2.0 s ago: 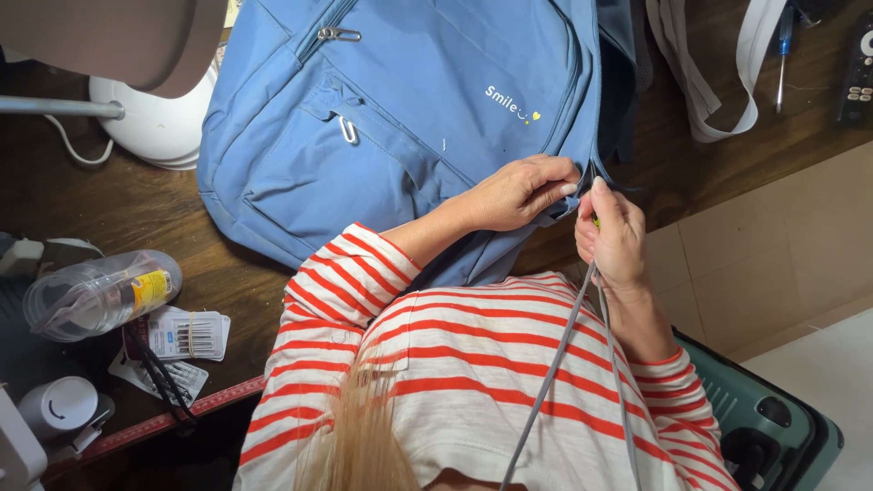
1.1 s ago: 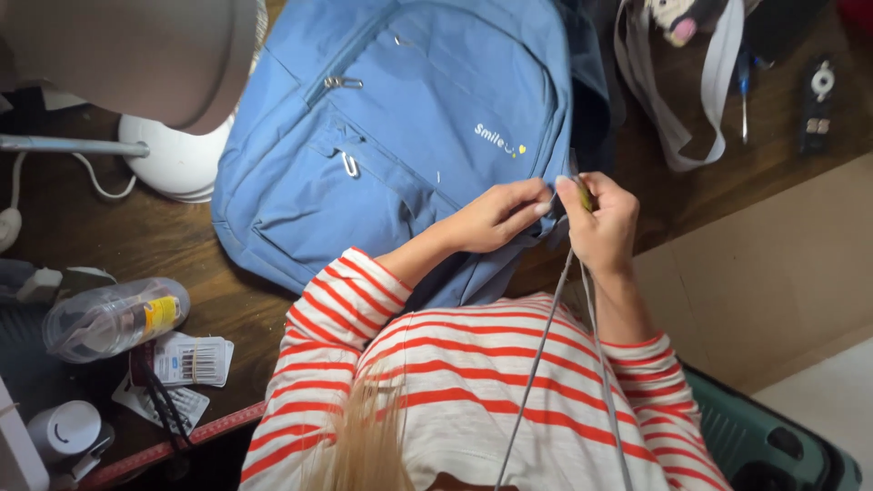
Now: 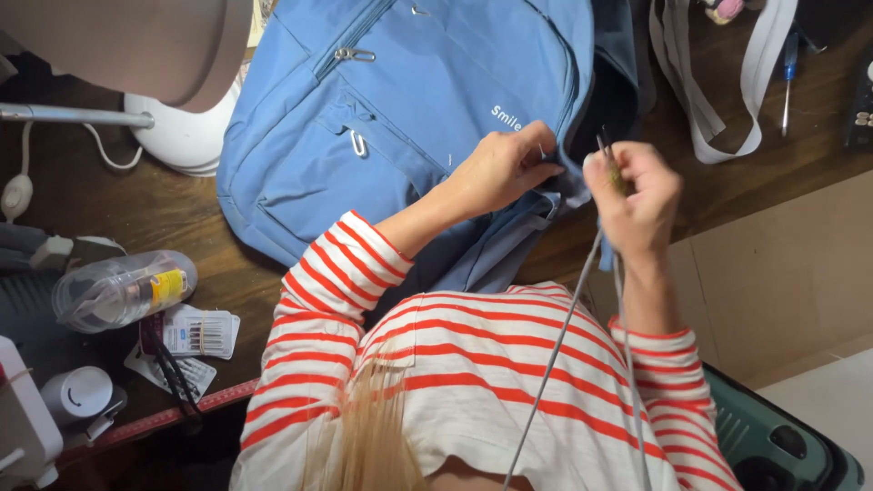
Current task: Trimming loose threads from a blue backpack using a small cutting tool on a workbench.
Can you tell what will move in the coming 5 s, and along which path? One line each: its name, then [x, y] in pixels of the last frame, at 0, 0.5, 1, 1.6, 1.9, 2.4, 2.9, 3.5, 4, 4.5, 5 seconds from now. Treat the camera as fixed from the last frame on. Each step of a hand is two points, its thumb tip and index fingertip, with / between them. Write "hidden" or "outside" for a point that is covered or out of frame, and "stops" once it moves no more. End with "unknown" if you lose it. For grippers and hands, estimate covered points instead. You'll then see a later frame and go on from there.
blue backpack: [432, 120] [415, 110] [415, 118] stops
yellow-green thread snips: [611, 166] [613, 154] [615, 141] [598, 170] [599, 171] [576, 201] [574, 195] [568, 192] [573, 185] [581, 188] [570, 174]
left hand: [556, 171]/[546, 153] [542, 236]/[541, 225] [532, 153]/[517, 166] [550, 170]/[545, 168] [553, 168]/[550, 167] [556, 167]/[552, 167] [554, 165]/[555, 166] [554, 167]/[560, 161] stops
right hand: [592, 155]/[600, 165] [462, 175]/[480, 146] [574, 125]/[580, 125] [578, 164]/[577, 166] [581, 162]/[586, 167] [591, 178]/[560, 194] [590, 170]/[558, 187] [583, 169]/[555, 187] [586, 164]/[558, 185] [589, 160]/[565, 190] [578, 173]/[568, 187]

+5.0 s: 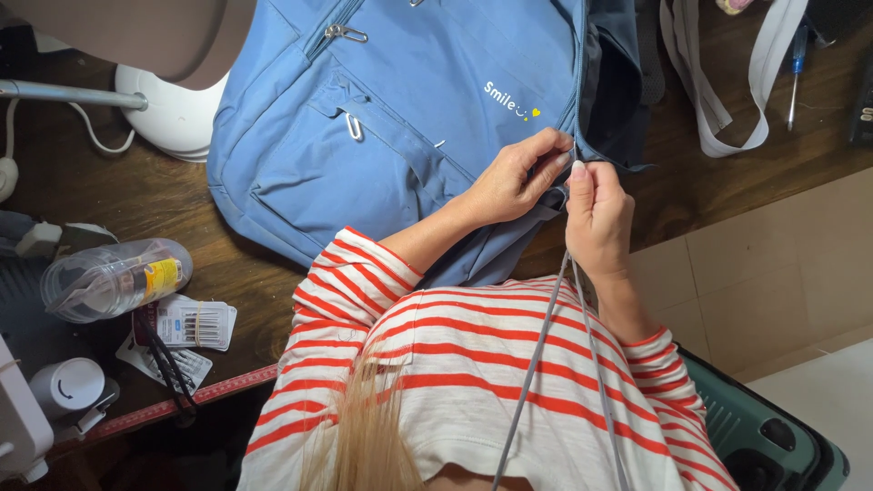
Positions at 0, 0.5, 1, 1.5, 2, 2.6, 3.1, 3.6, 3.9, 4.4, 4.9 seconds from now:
yellow-green thread snips: [577, 166] [579, 166] [596, 184] [579, 169] [591, 187] [599, 153] [627, 162] [628, 158] [623, 146] [620, 125] [701, 139]
left hand: [564, 156]/[573, 153] [563, 159]/[575, 150] [563, 157]/[575, 148] [561, 159]/[573, 150] [561, 159]/[571, 148] [574, 160]/[563, 160] [578, 158]/[559, 122] [577, 147]/[574, 141] [572, 135]/[573, 134] [574, 136]/[567, 131] [586, 131]/[568, 135]
right hand: [585, 165]/[575, 180] [584, 168]/[570, 188] [608, 159]/[574, 186] [587, 164]/[572, 184] [611, 173]/[586, 194] [589, 136]/[590, 162] [608, 146]/[612, 170] [608, 143]/[607, 145] [600, 140]/[612, 123] [605, 115]/[592, 133] [698, 112]/[668, 122]

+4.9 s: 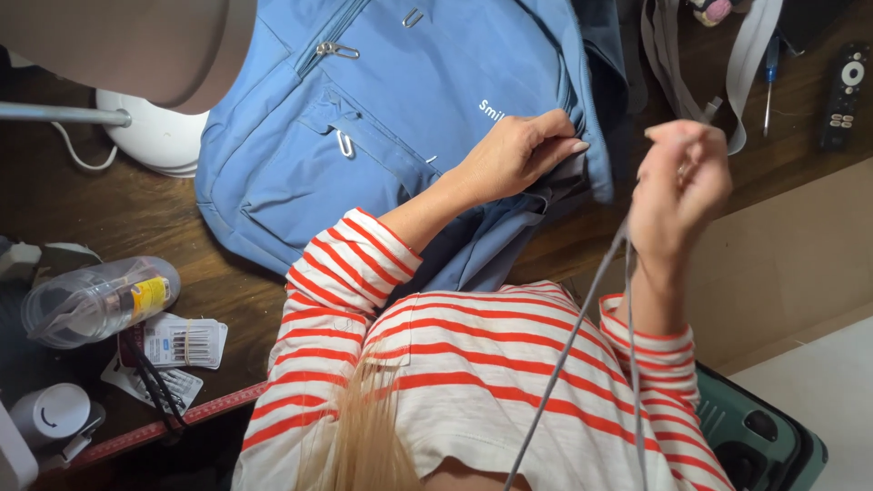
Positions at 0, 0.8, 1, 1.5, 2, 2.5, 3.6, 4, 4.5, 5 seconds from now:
blue backpack: [419, 123] [415, 123] [416, 122] [416, 123] [417, 124] [416, 124] [426, 125] [419, 124] [424, 106] [420, 108]
yellow-green thread snips: [689, 153] [597, 177] [589, 173] [590, 178] [585, 159] [634, 159] [533, 89] [494, 62] [452, 83] [527, 153]
left hand: [578, 146]/[560, 149] [571, 135]/[578, 132] [573, 136]/[578, 135] [572, 136]/[577, 136] [572, 139]/[577, 140] [569, 138]/[568, 143] [570, 164]/[545, 155] [553, 167]/[549, 174] [515, 165]/[492, 170] [504, 156]/[492, 163]
right hand: [685, 128]/[657, 136] [609, 148]/[570, 182] [600, 142]/[565, 177] [601, 155]/[569, 190] [592, 143]/[565, 180] [586, 147]/[612, 155] [584, 135]/[588, 138] [518, 71]/[529, 47] [432, 103]/[436, 99] [496, 153]/[506, 138]

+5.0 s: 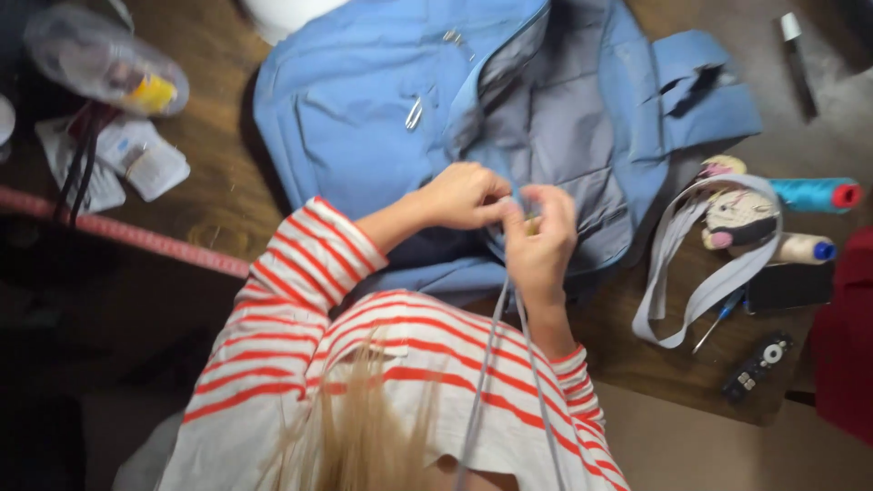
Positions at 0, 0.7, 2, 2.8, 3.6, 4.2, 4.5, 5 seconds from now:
blue backpack: [477, 125] [463, 139] [461, 141] [461, 141] [461, 143] [460, 144] [469, 141] [469, 143]
yellow-green thread snips: [529, 218] [556, 230] [518, 242] [516, 239] [514, 239] [551, 234] [557, 215] [546, 218]
right hand: [508, 201]/[522, 196] [543, 207]/[542, 212] [522, 220]/[502, 238] [518, 224]/[504, 244] [517, 220]/[499, 242] [520, 210]/[539, 209] [536, 199]/[540, 202] [533, 205]/[533, 205]

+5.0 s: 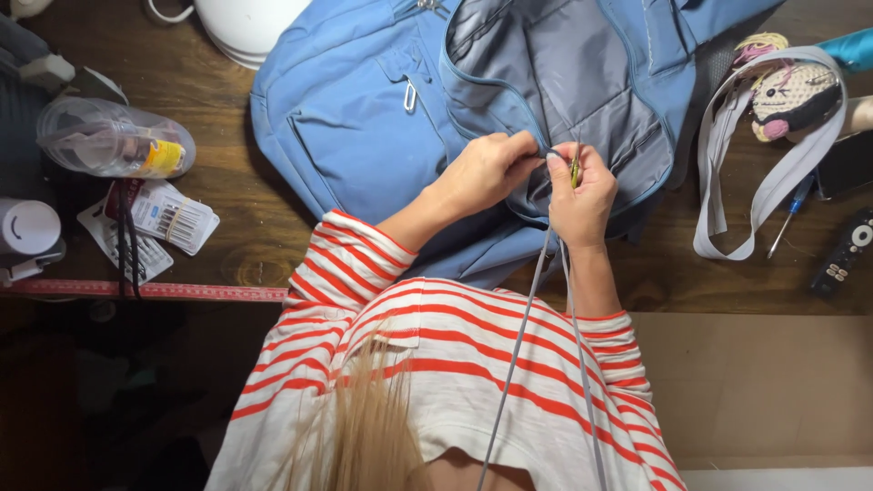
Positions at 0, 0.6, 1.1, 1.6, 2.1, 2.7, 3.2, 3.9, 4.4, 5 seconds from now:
yellow-green thread snips: [574, 166] [554, 202] [550, 189] [550, 193] [546, 188] [552, 186] [585, 165] [583, 162] [576, 142] [552, 183]
right hand: [556, 156]/[557, 156] [574, 177]/[536, 193] [562, 166]/[534, 188] [563, 170]/[534, 194] [556, 165]/[530, 191] [560, 166]/[538, 196] [562, 147]/[567, 156] [566, 151]/[565, 154] [560, 130]/[560, 135] [563, 151]/[525, 176]

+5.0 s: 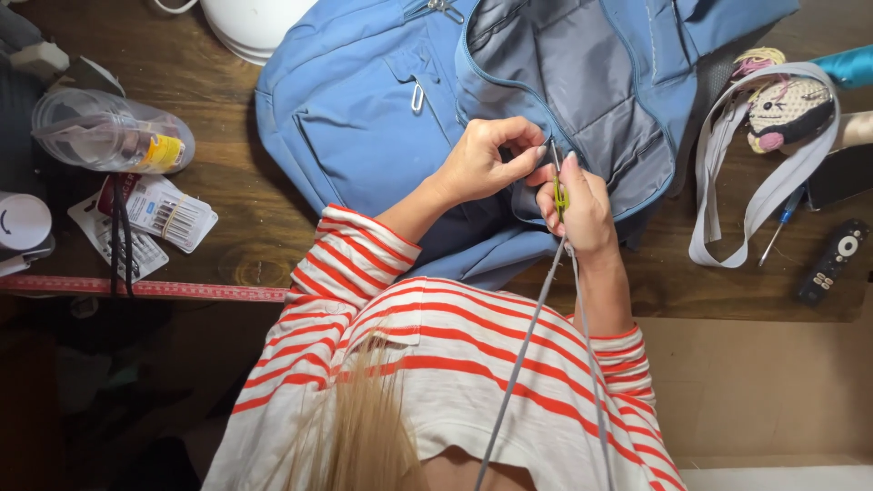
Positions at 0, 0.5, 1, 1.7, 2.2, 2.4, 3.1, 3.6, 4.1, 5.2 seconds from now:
yellow-green thread snips: [558, 185] [560, 176] [555, 167] [562, 172] [562, 171] [556, 162] [569, 170] [586, 132] [580, 158] [561, 162]
left hand: [539, 150]/[540, 148] [540, 151]/[542, 145] [539, 152]/[543, 146] [539, 154]/[544, 148] [535, 150]/[539, 148] [536, 150]/[540, 148] [538, 155]/[541, 152] [530, 160]/[533, 155] [550, 149]/[529, 125] [538, 126]/[538, 125]
right hand: [570, 154]/[531, 177] [567, 145]/[536, 177] [558, 143]/[538, 180] [562, 141]/[537, 180] [562, 137]/[539, 178] [558, 141]/[537, 178] [567, 136]/[548, 179] [556, 122]/[564, 129] [553, 134]/[558, 145] [565, 134]/[536, 165]

